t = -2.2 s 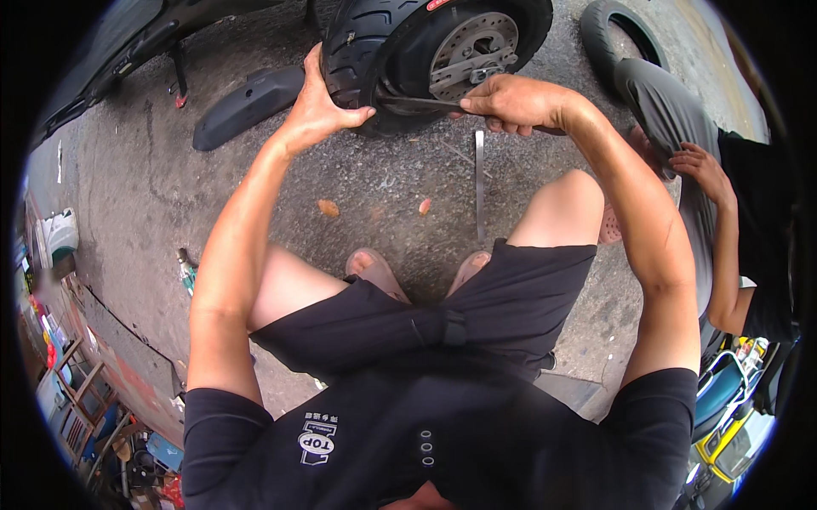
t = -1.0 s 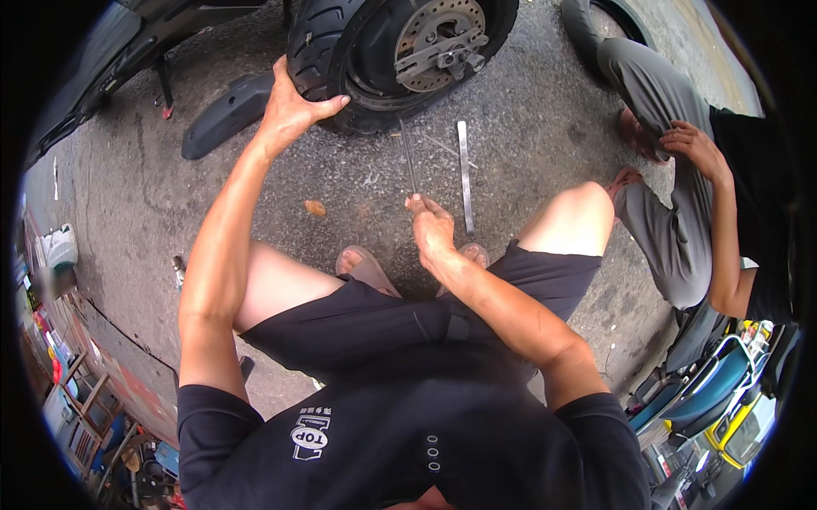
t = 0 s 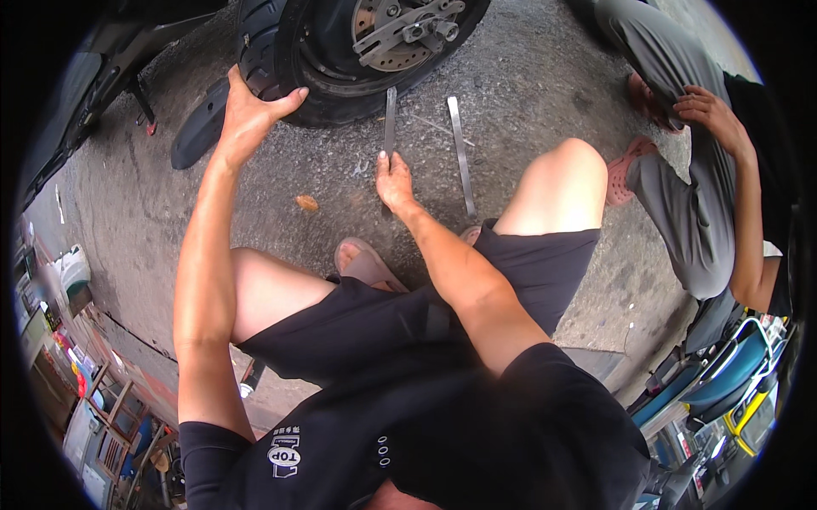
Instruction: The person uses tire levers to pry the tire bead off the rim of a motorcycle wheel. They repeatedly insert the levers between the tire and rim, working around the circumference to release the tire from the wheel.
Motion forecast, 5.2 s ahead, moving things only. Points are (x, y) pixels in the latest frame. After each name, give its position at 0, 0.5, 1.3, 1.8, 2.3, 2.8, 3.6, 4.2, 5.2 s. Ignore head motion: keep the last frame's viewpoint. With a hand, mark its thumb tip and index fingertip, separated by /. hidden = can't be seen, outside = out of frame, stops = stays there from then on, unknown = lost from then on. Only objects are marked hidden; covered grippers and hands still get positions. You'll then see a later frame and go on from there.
dark steel tire lever: (388, 150) (359, 161) (361, 158) (356, 150) (359, 147) (351, 144) (342, 138) (330, 140) (389, 88)
motorcycle wheel with black red-striped tire: (360, 38) (365, 31) (366, 30) (365, 33) (362, 38) (360, 35) (371, 35) (377, 17) (357, 20)
left hand: (306, 90)/(252, 60) (309, 86)/(255, 57) (312, 88)/(258, 60) (330, 105)/(280, 79) (323, 102)/(278, 83) (333, 103)/(303, 82) (341, 95)/(311, 85) (346, 103)/(313, 85) outside
right hand: (380, 152)/(380, 159) (356, 171)/(359, 183) (363, 167)/(365, 179) (355, 159)/(358, 170) (359, 159)/(363, 168) (347, 157)/(352, 168) (346, 151)/(349, 167) (380, 122)/(398, 144) (429, 92)/(451, 94)

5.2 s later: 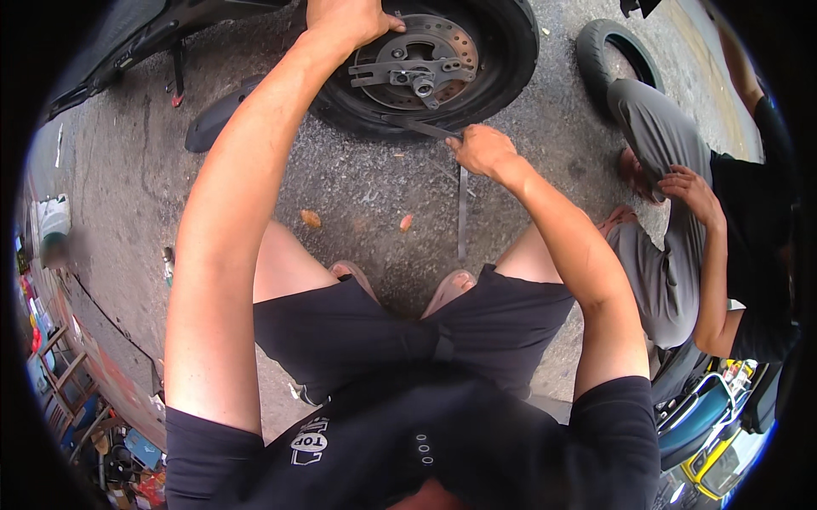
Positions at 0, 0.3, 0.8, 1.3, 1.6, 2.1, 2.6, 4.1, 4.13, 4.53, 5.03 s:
dark steel tire lever: (447, 135) (452, 196) (420, 222) stops
motorcycle wheel with black red-striped tire: (415, 61) (419, 58) (414, 61) (417, 63) (418, 63) (415, 64) (424, 62) (400, 65) (398, 71) (385, 77) (366, 70)
left hand: (393, 20)/outside (393, 18)/outside (389, 22)/outside (393, 21)/outside (401, 20)/outside (410, 19)/outside (413, 16)/outside (393, 138)/(330, 77) (397, 147)/(341, 106) (303, 93)/(378, 139) (329, 64)/(390, 76)
right hand: (451, 140)/(468, 145) (452, 201)/(463, 198) (352, 136)/(358, 111) (337, 135)/(359, 110) (340, 137)/(360, 114) (379, 148)/(380, 122) (406, 172)/(421, 155) (451, 4)/(457, 11) (448, 4)/(454, 11) (442, 8)/(451, 12) (488, 103)/outside

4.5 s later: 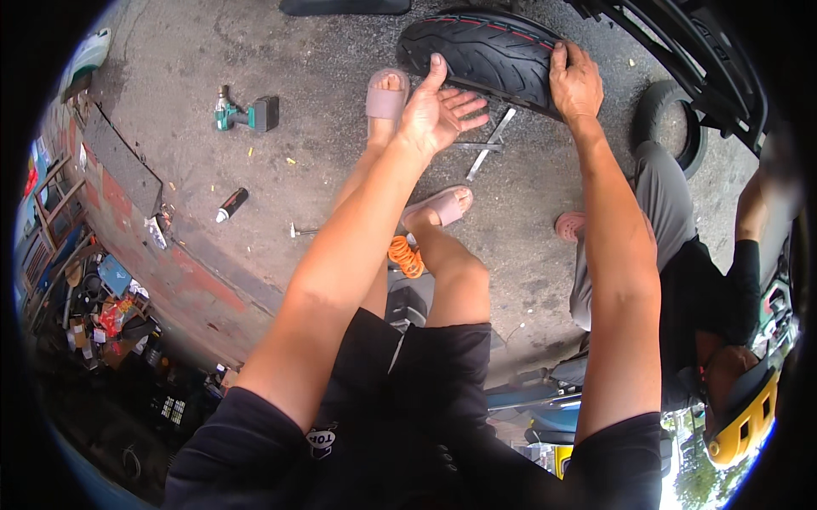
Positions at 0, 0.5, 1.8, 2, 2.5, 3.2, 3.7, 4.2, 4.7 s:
dark steel tire lever: (465, 145) (465, 145) (465, 145) (465, 145) (439, 155) (511, 209) (580, 86) (549, 66) (543, 64)
motorcycle wheel with black red-striped tire: (488, 61) (479, 55) (484, 50) (496, 77) (466, 98) (467, 73) (457, 45) stops
left hand: (436, 60)/(460, 94) (460, 48)/(491, 61) (436, 8)/(456, 20) outside/(462, 10) outside/(444, 4) (386, 9)/(427, 14) (403, 14)/(428, 27) (390, 24)/(417, 30) (385, 26)/(412, 32)
right hand: (553, 45)/(558, 42) (539, 124)/(558, 33) (475, 104)/(534, 50) (488, 168)/(495, 160) (471, 146)/(476, 134) (524, 242)/(527, 235) (598, 105)/(615, 131) (568, 72)/(593, 89) (560, 70)/(586, 83)

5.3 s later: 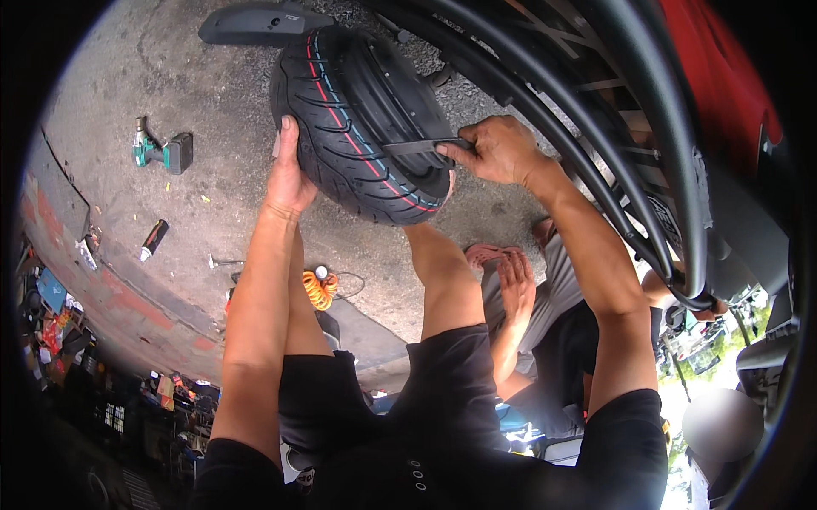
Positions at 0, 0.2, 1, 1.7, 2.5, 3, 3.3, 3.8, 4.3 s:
dark steel tire lever: (449, 144) (458, 151) (472, 166) (485, 147) (488, 159) (495, 179) (492, 186) (478, 192) (457, 209)
left hand: (282, 116)/(316, 105) (292, 120)/(318, 103) (315, 127)/(317, 102) (316, 134)/(315, 104) (318, 135)/(318, 100) (316, 131)/(348, 116) (329, 135)/(368, 128) (341, 135)/(387, 129) (338, 133)/(385, 125)
right hand: (440, 152)/(470, 150) (453, 159)/(487, 161) (475, 166)/(509, 170) (492, 156)/(524, 159) (494, 164)/(528, 167) (518, 194)/(542, 196) (515, 208)/(542, 214) (495, 211)/(506, 245) (478, 230)/(481, 257)

